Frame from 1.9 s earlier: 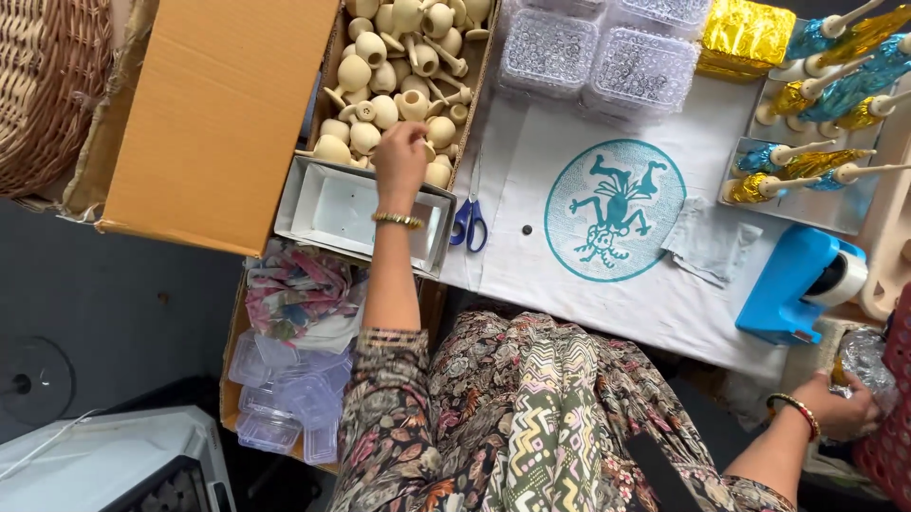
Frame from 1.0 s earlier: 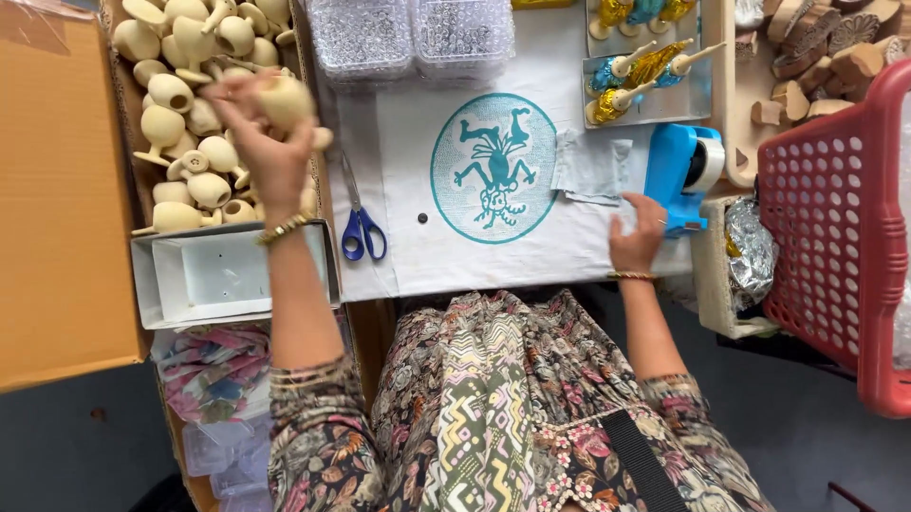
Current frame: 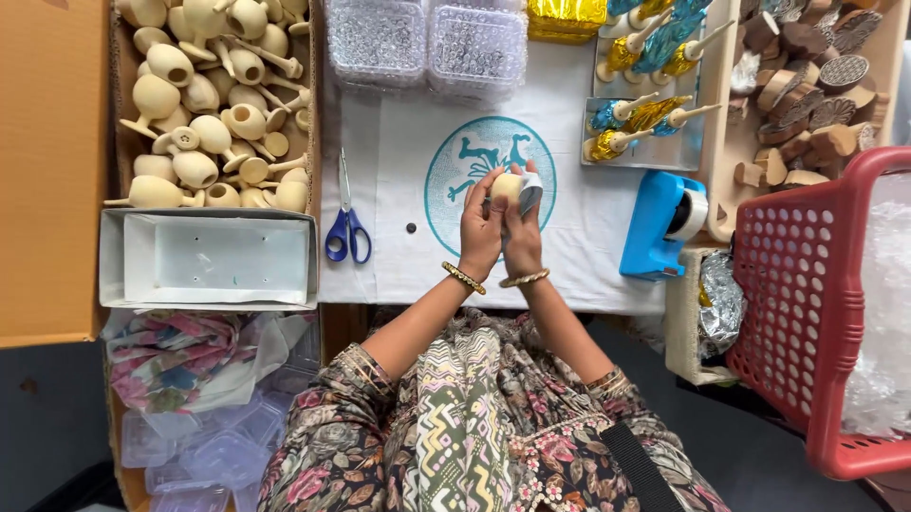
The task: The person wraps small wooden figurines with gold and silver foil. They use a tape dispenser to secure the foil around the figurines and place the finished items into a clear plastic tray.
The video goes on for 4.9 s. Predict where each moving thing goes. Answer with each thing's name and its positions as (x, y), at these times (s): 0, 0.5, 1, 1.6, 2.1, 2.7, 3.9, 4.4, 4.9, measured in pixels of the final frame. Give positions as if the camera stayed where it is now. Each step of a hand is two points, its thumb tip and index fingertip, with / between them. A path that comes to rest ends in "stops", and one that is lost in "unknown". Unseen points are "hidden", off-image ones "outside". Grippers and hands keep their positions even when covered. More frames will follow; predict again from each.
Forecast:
goblet-shaped wooden figurine: (505, 191) (525, 206) (533, 208) (528, 214) (522, 223) (515, 201) (507, 227) (508, 221) (497, 219)
pale grey sanding cloth: (530, 191) (560, 180) (564, 189) (556, 205) (550, 209) (535, 204) (517, 195) (517, 198) (505, 192)
left hand: (504, 194)/(502, 170) (530, 210)/(512, 193) (512, 195)/(508, 195) (510, 195)/(519, 210) (511, 195)/(518, 213) (518, 190)/(504, 181) (525, 230)/(515, 213) (534, 221)/(518, 206) (520, 216)/(507, 202)
right hand: (516, 197)/(531, 164) (567, 184)/(547, 168) (563, 182)/(553, 179) (539, 199)/(535, 193) (527, 204)/(531, 197) (514, 200)/(524, 197) (522, 178)/(511, 198) (518, 180)/(507, 193) (506, 184)/(497, 198)

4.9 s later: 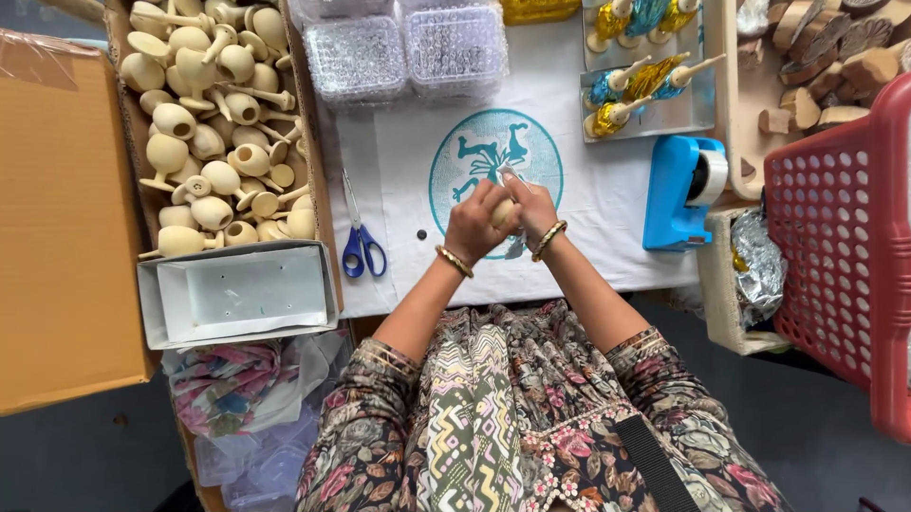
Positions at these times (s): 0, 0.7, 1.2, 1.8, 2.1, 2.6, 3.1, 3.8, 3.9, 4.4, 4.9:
goblet-shaped wooden figurine: (503, 213) (500, 213) (483, 186) (470, 189) (488, 219) (504, 177) (503, 200) hidden hidden hidden (515, 153)
pale grey sanding cloth: (510, 185) (513, 182) (509, 180) (526, 177) (471, 184) (527, 161) (520, 179) (482, 213) (483, 204) (507, 150) (550, 144)
left hand: (521, 207)/(508, 196) (517, 210)/(504, 198) (504, 181)/(489, 177) (462, 172)/(466, 168) (480, 190)/(495, 192) (504, 188)/(496, 187) (487, 188)/(491, 193) (476, 207)/(481, 219) (471, 200)/(477, 199) (367, 162)/(366, 152) (296, 181)/(298, 183)
right hand: (509, 177)/(503, 192) (513, 181)/(511, 192) (508, 171)/(502, 169) (531, 174)/(527, 160) (479, 179)/(465, 170) (515, 163)/(519, 158) (505, 182)/(513, 174) (479, 230)/(473, 198) (490, 217)/(473, 191) (517, 157)/(502, 133) (543, 150)/(543, 125)

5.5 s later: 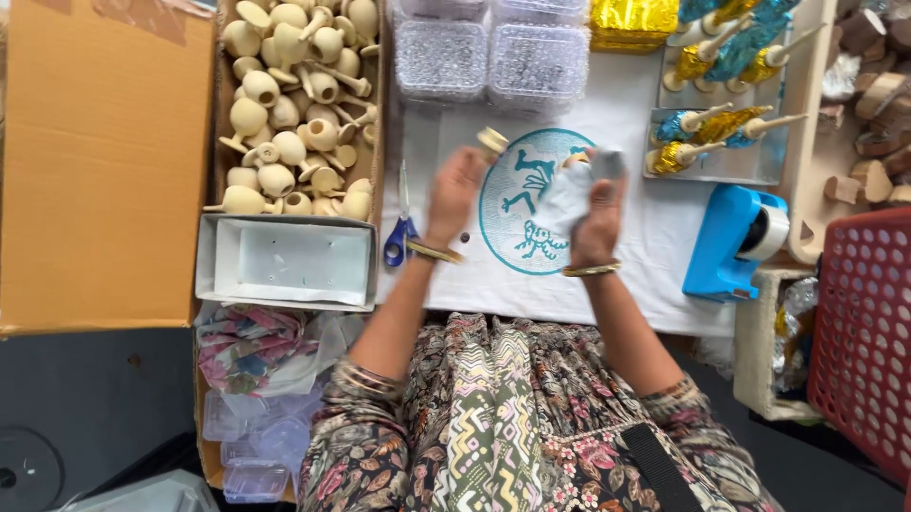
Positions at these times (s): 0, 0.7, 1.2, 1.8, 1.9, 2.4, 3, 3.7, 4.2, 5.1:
pale grey sanding cloth: (581, 189) (609, 178) (605, 189) (604, 187) (611, 187) (570, 196) (580, 265) (555, 205) (534, 205) (573, 188)
thin wooden stick with knob: (488, 144) (588, 208) (583, 213) (582, 215) (587, 214) (580, 194) (570, 222) hidden hidden hidden
left hand: (483, 159)/(493, 158) (579, 216)/(567, 215) (574, 227)/(561, 227) (566, 216)/(565, 237) (564, 217)/(573, 241) (566, 211)/(573, 228) (567, 225)/(580, 215) (557, 210)/(549, 202) (528, 183)/(527, 191) (548, 213)/(555, 220)
right hand: (607, 179)/(596, 152) (635, 165)/(606, 174) (639, 173)/(603, 191) (612, 176)/(594, 183) (621, 185)/(597, 185) (597, 206)/(574, 173) (566, 225)/(572, 247) (545, 218)/(546, 214) (530, 229)/(547, 215) (578, 188)/(586, 170)

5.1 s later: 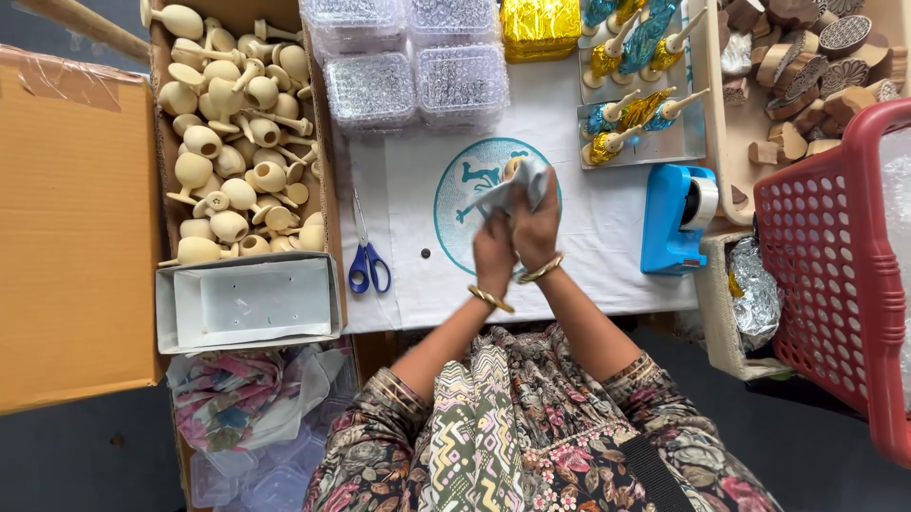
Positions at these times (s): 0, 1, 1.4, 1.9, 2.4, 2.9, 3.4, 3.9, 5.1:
pale grey sanding cloth: (515, 186) (486, 180) (496, 212) (543, 213) (551, 210) (546, 207) (549, 194) stops
thin wooden stick with knob: hidden (459, 183) (449, 175) (476, 180) (480, 189) (472, 187) stops
gold and silver foil sheet: (752, 290) (752, 290) (752, 290) (752, 290) (752, 290) (752, 290) (744, 263) (745, 273) (705, 263)
left hand: (498, 215)/(508, 221) (479, 194)/(480, 192) (456, 171)/(453, 170) (477, 183)/(478, 175) (474, 203)/(475, 176) (460, 228)/(451, 205) (412, 232)/(409, 220) (543, 234)/(544, 222) (575, 260)/(575, 242)
right hand: (516, 184)/(521, 167) (495, 195)/(484, 168) (500, 227)/(495, 226) (566, 206)/(574, 201) (551, 231)/(564, 202) (544, 246)/(547, 217) (730, 286)/(739, 273) (703, 315)/(748, 307) (676, 283)/(686, 278)

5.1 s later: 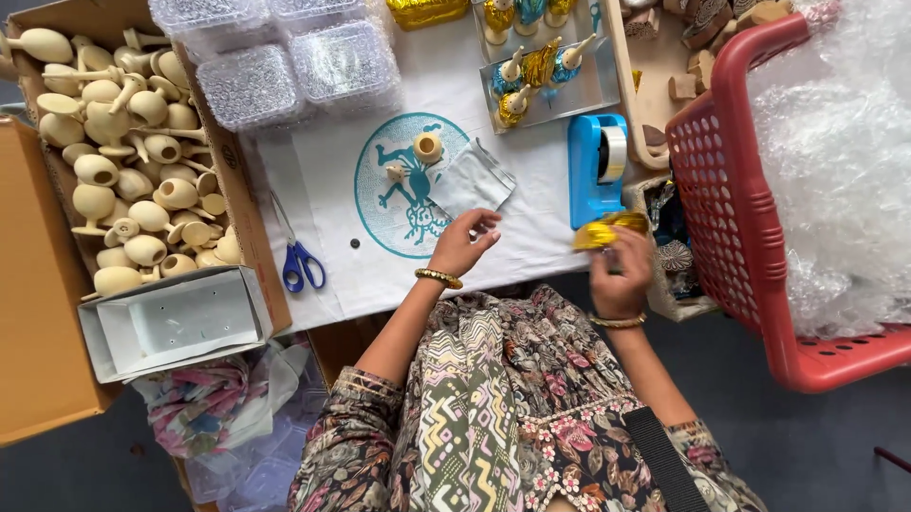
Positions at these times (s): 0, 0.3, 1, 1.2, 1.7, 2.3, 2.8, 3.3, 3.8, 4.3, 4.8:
goblet-shaped wooden figurine: (428, 146) (428, 146) (428, 146) (428, 146) (428, 146) (428, 146) (428, 146) (432, 125) (427, 193) (430, 212) (439, 215)
gold and silver foil sheet: (609, 232) (491, 245) (433, 206) (421, 198) (423, 199) (432, 202) (418, 200) (420, 197) (420, 177) stops
left hand: (499, 239)/(499, 219) (459, 235)/(476, 199) (404, 220)/(388, 195) (426, 206)/(432, 190) (420, 233)/(427, 221) (396, 233)/(399, 230) (409, 238)/(413, 238) (430, 239)/(433, 234) (438, 235)/(438, 216) (426, 228)/(428, 219) (436, 214)/(436, 210)
right hand: (600, 249)/(608, 242) (519, 223)/(526, 214) (479, 199)/(483, 186) (466, 197)/(469, 185) (471, 198)/(477, 174) (490, 181)/(485, 180) (470, 181)/(468, 162) (421, 140)/(427, 104) (423, 209)/(424, 176) (442, 226)/(439, 202) (445, 232)/(441, 206)

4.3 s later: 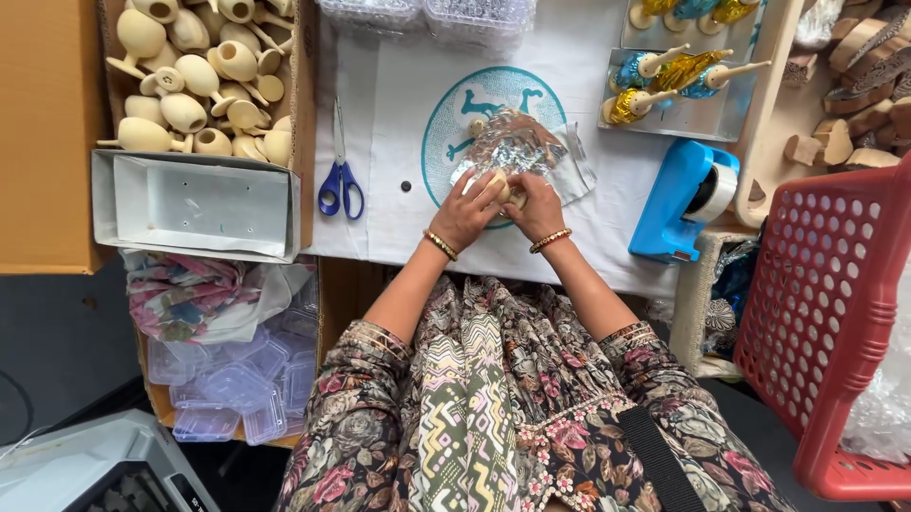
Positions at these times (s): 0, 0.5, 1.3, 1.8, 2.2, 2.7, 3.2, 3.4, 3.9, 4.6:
goblet-shaped wooden figurine: (498, 189) (506, 195) (490, 193) (494, 182) (497, 182) (502, 174) stops
gold and silver foil sheet: (508, 154) (505, 158) (500, 164) (500, 164) (500, 171) (501, 164) (501, 168) (503, 171) (505, 171) (501, 161)
left hand: (492, 206)/(498, 198) (504, 193)/(507, 189) (501, 211)/(508, 199) (504, 201)/(516, 185) (507, 195)/(518, 184) (506, 178)/(521, 163) (500, 179)/(518, 147) (500, 172)/(508, 161) (503, 181)/(503, 171) (502, 176)/(510, 173)
right hand: (504, 207)/(511, 181) (508, 216)/(514, 188) (512, 200)/(520, 193) (532, 171)/(534, 156) (524, 151)/(525, 146) (521, 156)/(518, 156) (513, 171)/(513, 174) (515, 171)/(515, 173) (512, 185)/(509, 177) (517, 167)/(517, 169)

